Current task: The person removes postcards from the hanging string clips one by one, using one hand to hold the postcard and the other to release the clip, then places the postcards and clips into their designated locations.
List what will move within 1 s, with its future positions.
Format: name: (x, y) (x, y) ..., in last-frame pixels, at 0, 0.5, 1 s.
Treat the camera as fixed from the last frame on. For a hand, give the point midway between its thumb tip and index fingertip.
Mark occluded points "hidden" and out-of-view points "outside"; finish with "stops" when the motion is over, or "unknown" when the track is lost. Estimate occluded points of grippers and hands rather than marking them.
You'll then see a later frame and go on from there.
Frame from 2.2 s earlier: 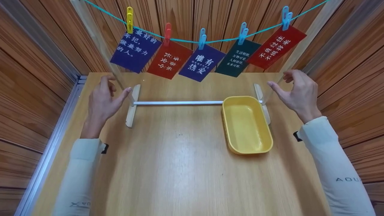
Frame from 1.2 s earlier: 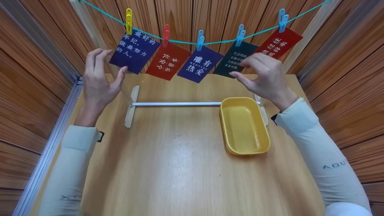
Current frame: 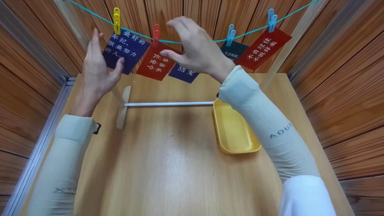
left hand: (114, 45) (121, 43) (122, 40)
right hand: (167, 40) (140, 23) (123, 12)

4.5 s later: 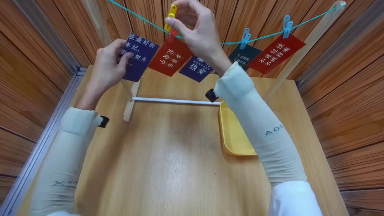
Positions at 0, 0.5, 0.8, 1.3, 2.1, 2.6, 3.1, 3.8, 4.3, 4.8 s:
dark blue postcard with white lines of text: (137, 57) (143, 67) (145, 71) (151, 83) (166, 106) (174, 119) (180, 125) (187, 128) stops
yellow clothespin: (170, 17) (175, 45) (182, 54) (188, 76) (203, 93) (216, 98) (223, 102) (231, 108) stops
left hand: (135, 50) (141, 58) (141, 63) (148, 76) (164, 97) (170, 111) (177, 117) (184, 119) stops
right hand: (174, 14) (176, 44) (182, 55) (187, 76) (203, 93) (216, 99) (225, 103) (231, 108) (233, 109) (234, 110)

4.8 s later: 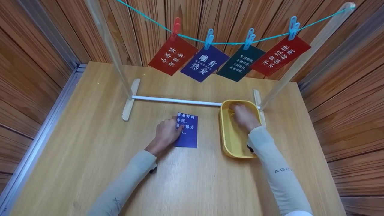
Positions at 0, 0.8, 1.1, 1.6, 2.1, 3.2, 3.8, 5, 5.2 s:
left hand: (182, 121) (182, 122) (182, 122) (181, 122) (176, 115) (168, 108) (166, 102) (159, 83) (159, 80)
right hand: (235, 112) (235, 112) (235, 112) (232, 111) (232, 110) (228, 107) (221, 105) (213, 87) (213, 82)

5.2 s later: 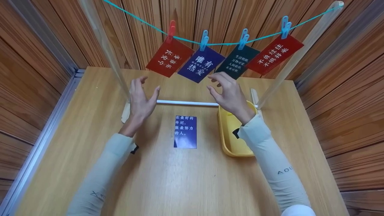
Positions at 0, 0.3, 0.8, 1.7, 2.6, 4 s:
left hand: (156, 82) (155, 78) (153, 70) (160, 61) (166, 57) (169, 51)
right hand: (210, 83) (208, 77) (206, 67) (192, 47) (181, 31) (173, 26)

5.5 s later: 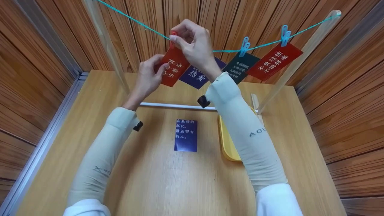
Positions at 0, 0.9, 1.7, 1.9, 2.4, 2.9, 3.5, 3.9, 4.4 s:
orange-red postcard with six characters: (174, 66) (175, 67) (175, 70) (174, 71) (171, 74) (170, 78) (167, 86) (169, 93) (173, 100)
red clothespin: (173, 38) (177, 33) (185, 33) (188, 34) (191, 41) (195, 55) (199, 70) (203, 77) (210, 85)
left hand: (172, 61) (173, 62) (172, 65) (172, 66) (170, 70) (169, 74) (167, 81) (169, 89) (171, 95)
right hand: (174, 34) (179, 28) (188, 28) (189, 30) (193, 38) (195, 55) (200, 70) (204, 78) (210, 85)

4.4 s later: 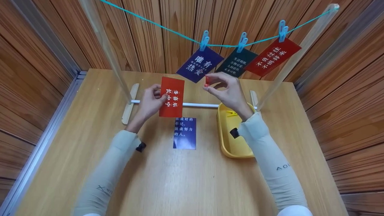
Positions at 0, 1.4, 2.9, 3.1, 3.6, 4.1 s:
orange-red postcard with six characters: (172, 97) (182, 117) (185, 130) stops
red clothespin: (208, 82) (217, 102) (226, 113) (227, 114) (228, 116) (229, 117)
left hand: (170, 92) (180, 112) (182, 124) stops
right hand: (208, 82) (217, 103) (226, 118) (228, 118) (229, 121) (231, 121)

